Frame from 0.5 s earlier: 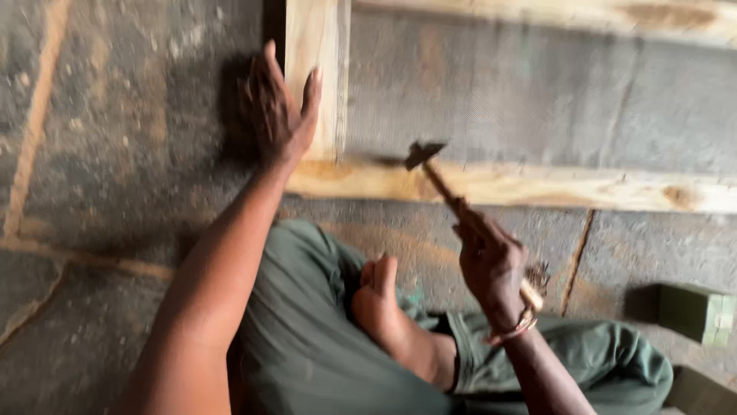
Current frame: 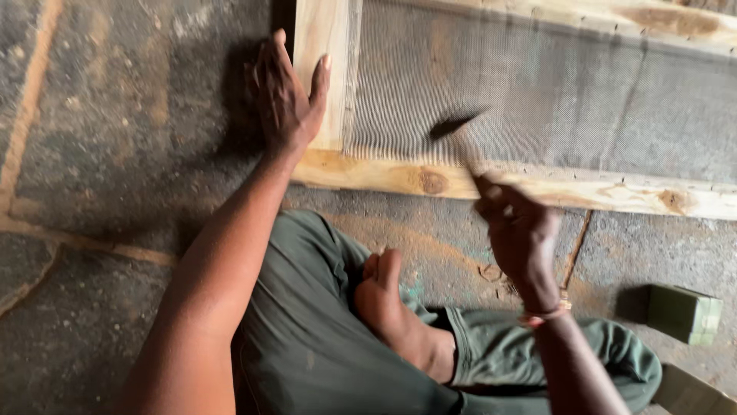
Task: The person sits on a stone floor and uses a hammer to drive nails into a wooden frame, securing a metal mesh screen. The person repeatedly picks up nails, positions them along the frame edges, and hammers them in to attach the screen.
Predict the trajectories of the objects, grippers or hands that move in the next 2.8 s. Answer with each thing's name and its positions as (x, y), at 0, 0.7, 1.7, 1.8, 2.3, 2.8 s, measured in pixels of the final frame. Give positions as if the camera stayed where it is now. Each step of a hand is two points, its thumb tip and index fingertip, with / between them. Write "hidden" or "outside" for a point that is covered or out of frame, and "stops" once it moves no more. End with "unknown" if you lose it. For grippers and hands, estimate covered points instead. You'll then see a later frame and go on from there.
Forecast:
wooden-handled hammer: (486, 187) (505, 182) (493, 204) (484, 209) (457, 267) (447, 251)
left hand: (325, 63)/(277, 30) (325, 61)/(279, 29) (324, 61)/(280, 29) (325, 62)/(280, 31) (333, 63)/(293, 26) (497, 108)/(485, 46)
right hand: (483, 205)/(496, 176) (493, 200)/(499, 174) (485, 217)/(487, 194) (485, 221)/(489, 196) (463, 300)/(461, 268) (443, 263)/(440, 240)

